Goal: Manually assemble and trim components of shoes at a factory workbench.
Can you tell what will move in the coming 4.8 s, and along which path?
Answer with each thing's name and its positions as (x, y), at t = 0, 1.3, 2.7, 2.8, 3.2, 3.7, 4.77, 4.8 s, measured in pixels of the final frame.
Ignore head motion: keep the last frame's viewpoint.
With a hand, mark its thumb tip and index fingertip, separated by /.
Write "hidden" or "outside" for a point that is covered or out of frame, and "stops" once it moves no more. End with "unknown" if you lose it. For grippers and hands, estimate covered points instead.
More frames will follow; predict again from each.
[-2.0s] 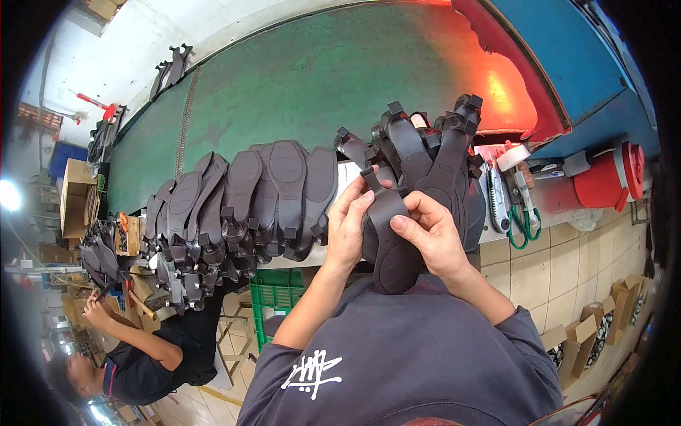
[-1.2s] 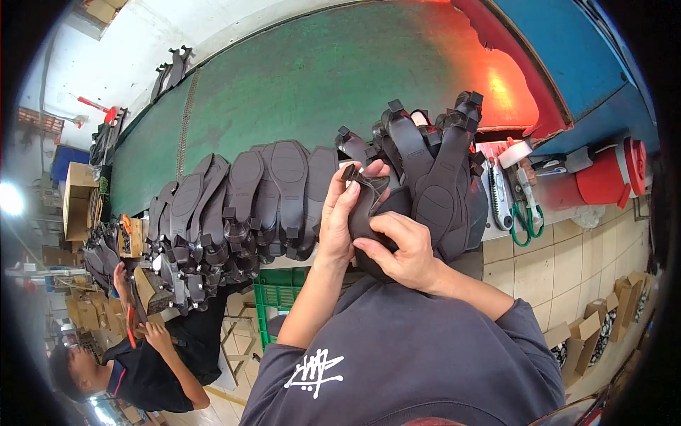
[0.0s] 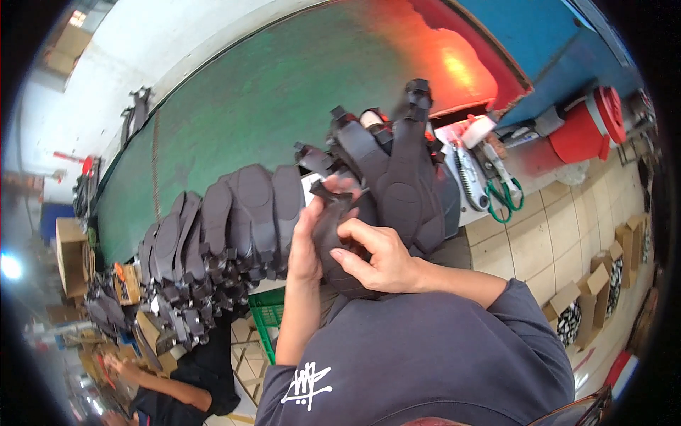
black heeled shoe sole: (338, 240) (306, 258) (333, 284) (328, 288) (339, 295) (341, 305) stops
thin metal file with wooden handle: hidden hidden (319, 183) (326, 221) (355, 284) (354, 292) (360, 300) (360, 300)
left hand: (312, 209)/(335, 183) (274, 236)/(306, 214) (349, 296)/(328, 250) (338, 298)/(335, 255) (346, 302)/(350, 263) (354, 320)/(351, 279) (344, 318)/(357, 299) (343, 317)/(357, 297)
right hand: (338, 256)/(340, 243) (355, 249)/(346, 244) (320, 188)/(303, 172) (338, 226)/(315, 217) (357, 287)/(337, 248) (358, 297)/(336, 270) (366, 301)/(339, 276) (365, 303)/(338, 276)

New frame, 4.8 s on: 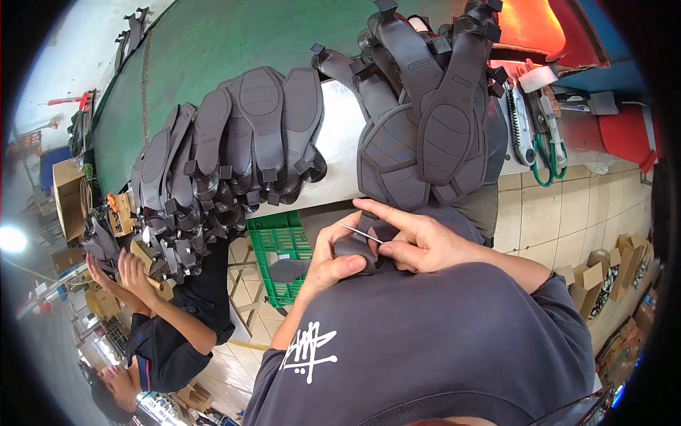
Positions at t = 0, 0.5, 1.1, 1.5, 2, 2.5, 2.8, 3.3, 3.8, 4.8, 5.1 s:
black heeled shoe sole: (354, 251) (360, 266) (366, 265) (365, 254) (367, 263) (367, 258) (371, 257) (365, 245) (162, 127) (194, 146) (194, 146)
black heeled shoe sole: (288, 271) (288, 271) (288, 271) (288, 271) (288, 271) (288, 271) (288, 271) (288, 271) (288, 271) (294, 268) (240, 283)
thin metal file with wooden handle: (381, 242) (379, 247) (384, 240) (380, 240) (383, 238) (383, 230) (383, 224) (383, 199) (426, 178) (384, 189) (363, 195)
left hand: (361, 263)/(377, 236) (364, 291)/(375, 258) (374, 288)/(378, 254) (374, 271)/(380, 238) (373, 285)/(378, 254) (372, 280)/(382, 244) (376, 283)/(389, 238) (344, 214)/(384, 224) (145, 204)/(136, 208) (329, 268)/(323, 259) (246, 273)/(230, 273)
right hand: (387, 245)/(357, 207) (387, 252)/(359, 224) (390, 247)/(363, 223) (386, 246)/(360, 214) (388, 242)/(363, 218) (385, 236)/(360, 213) (384, 226)/(358, 211) (386, 194)/(359, 189) (426, 161)/(395, 144) (384, 181)/(362, 163) (369, 203)/(340, 174)

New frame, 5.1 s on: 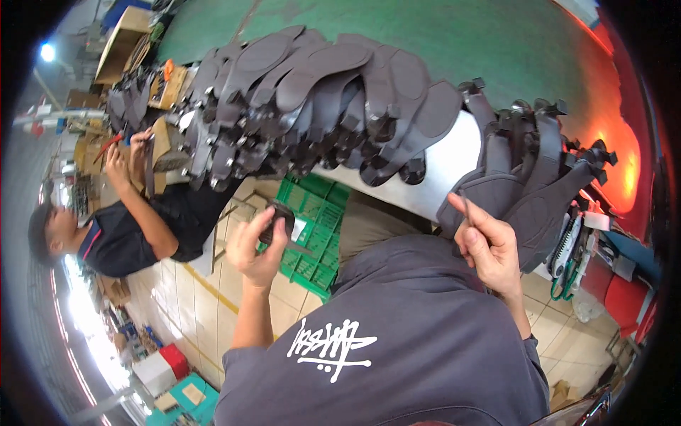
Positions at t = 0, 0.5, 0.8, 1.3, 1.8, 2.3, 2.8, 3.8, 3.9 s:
black heeled shoe sole: (277, 226) (413, 227) (448, 197) (419, 209) (430, 220) (423, 226) (446, 211) (469, 203) (465, 201)
thin metal file with wooden handle: (469, 226) (481, 221) (488, 218) (501, 213) (449, 233) (448, 229) (602, 210) (586, 234) (586, 234)
left hand: (283, 219)/(270, 209) (459, 193)/(431, 165) (466, 242)/(457, 123) (438, 254)/(436, 166) (441, 244)/(442, 194) (422, 254)/(444, 205) (446, 240)/(459, 175) (472, 229)/(485, 167) (470, 226)/(480, 175)
right hand: (462, 233)/(453, 195) (428, 253)/(436, 246) (447, 231)/(452, 230) (497, 213)/(480, 186) (456, 243)/(453, 188) (453, 233)/(442, 195) (593, 217)/(603, 190) (571, 238)/(582, 231) (570, 238)/(582, 229)

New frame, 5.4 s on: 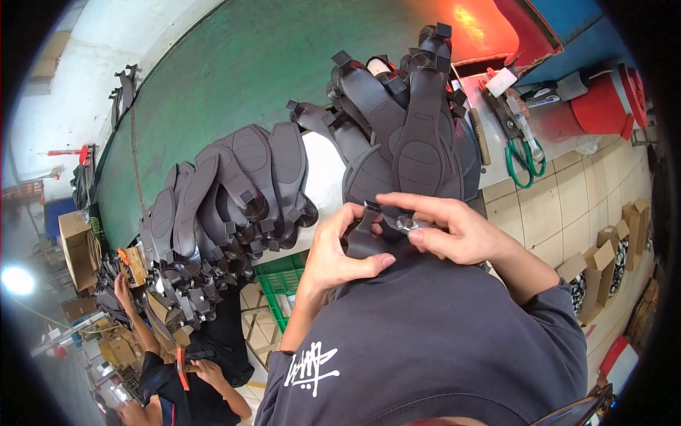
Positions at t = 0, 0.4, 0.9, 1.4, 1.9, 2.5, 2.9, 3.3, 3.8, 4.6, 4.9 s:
black heeled shoe sole: (367, 241) (370, 246) (368, 246) (361, 252) (357, 244) (340, 250) (176, 204) (230, 193) stops
black heeled shoe sole: (421, 136) (421, 136) (421, 136) (421, 136) (421, 136) (421, 136) (421, 136) (421, 136) (426, 138) (403, 177) (386, 192)
utility knife with black ribbed grip: (406, 224) (404, 229) (404, 228) (396, 232) (403, 236) (423, 210) (464, 121) (449, 138) (457, 140) (450, 180) (437, 191)
left hand: (390, 263)/(376, 221) (392, 266)/(372, 232) (390, 266)/(371, 233) (382, 276)/(369, 239) (366, 253)/(366, 227) (331, 223)/(349, 212) (201, 244)/(186, 254) (248, 244)/(208, 222) (398, 145)/(383, 105) (403, 153)/(370, 106) (381, 157)/(342, 111)
right hand: (413, 238)/(384, 201) (404, 243)/(381, 209) (403, 244)/(382, 211) (398, 242)/(371, 215) (403, 247)/(374, 204) (409, 207)/(387, 189) (436, 125)/(461, 93) (430, 146)/(447, 97) (433, 152)/(447, 100) (417, 175)/(419, 169) (404, 186)/(403, 180)

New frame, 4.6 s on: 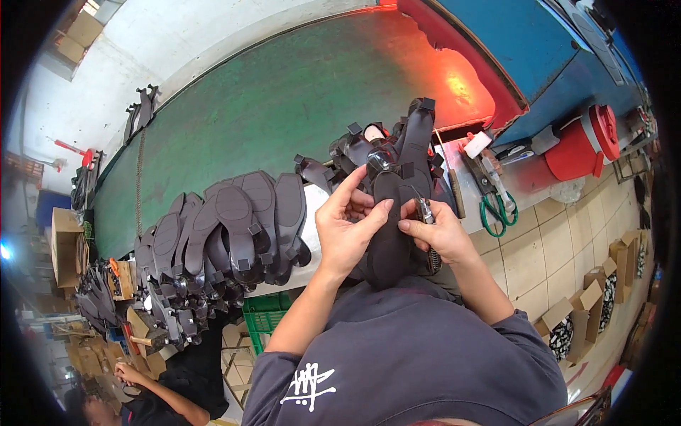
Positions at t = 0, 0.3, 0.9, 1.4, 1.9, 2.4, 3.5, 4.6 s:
black heeled shoe sole: (386, 224) (372, 235) (326, 244) (318, 268) (325, 266) (327, 267) (309, 273) (160, 248)
utility knife with black ribbed grip: (428, 229) (415, 238) (369, 239) (354, 237) (350, 243) (358, 245) (430, 254) (397, 261)
left hand: (388, 205)/(364, 165) (369, 207)/(341, 167) (341, 231)/(317, 174) (333, 250)/(321, 232) (344, 275)/(326, 252) (346, 280)/(332, 255) (310, 264)/(321, 258) (115, 283)/(128, 253)
right hand: (399, 224)/(401, 220) (387, 232)/(387, 228) (342, 251)/(343, 245) (346, 246)/(337, 220) (351, 256)/(329, 224) (357, 258)/(335, 228) (419, 255)/(388, 219) (375, 247)/(358, 233)

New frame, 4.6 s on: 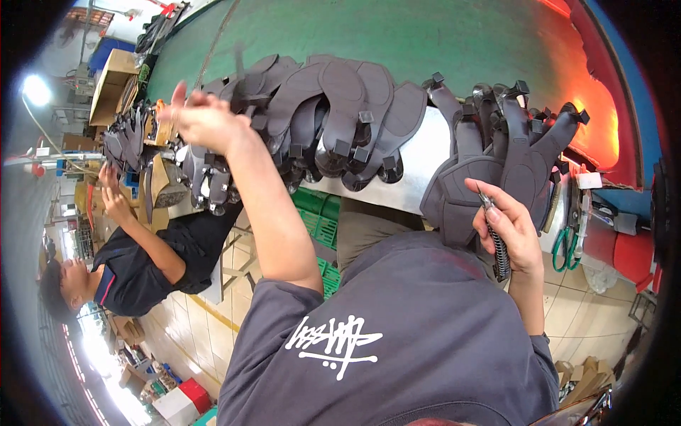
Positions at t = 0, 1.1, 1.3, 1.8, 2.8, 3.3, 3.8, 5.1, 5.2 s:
black heeled shoe sole: (239, 85) (334, 36) (334, 36) (323, 51) hidden hidden hidden hidden hidden
black heeled shoe sole: hidden (306, 243) (302, 246) (293, 241) (434, 172) (436, 199) (423, 215) (429, 218) (430, 218)
utility knife with black ribbed grip: (496, 234) (482, 232) (433, 98) (360, 40) (453, 211) (472, 221) (468, 202) stops
left hand: (155, 115)/(188, 85) (338, 271)/(340, 254) (337, 269)/(335, 251) (306, 245)/(304, 241) (448, 184)/(417, 158) (451, 224)/(445, 158) (433, 211)/(433, 191) (435, 224)/(431, 201) (435, 224)/(433, 201)
right hand: (487, 208)/(470, 183) (472, 203)/(454, 186) (410, 100)/(403, 69) (355, 55)/(363, 50) (417, 224)/(441, 197) (444, 213)/(448, 204) (465, 208)/(456, 169) (456, 216)/(451, 177) (456, 217)/(449, 180)

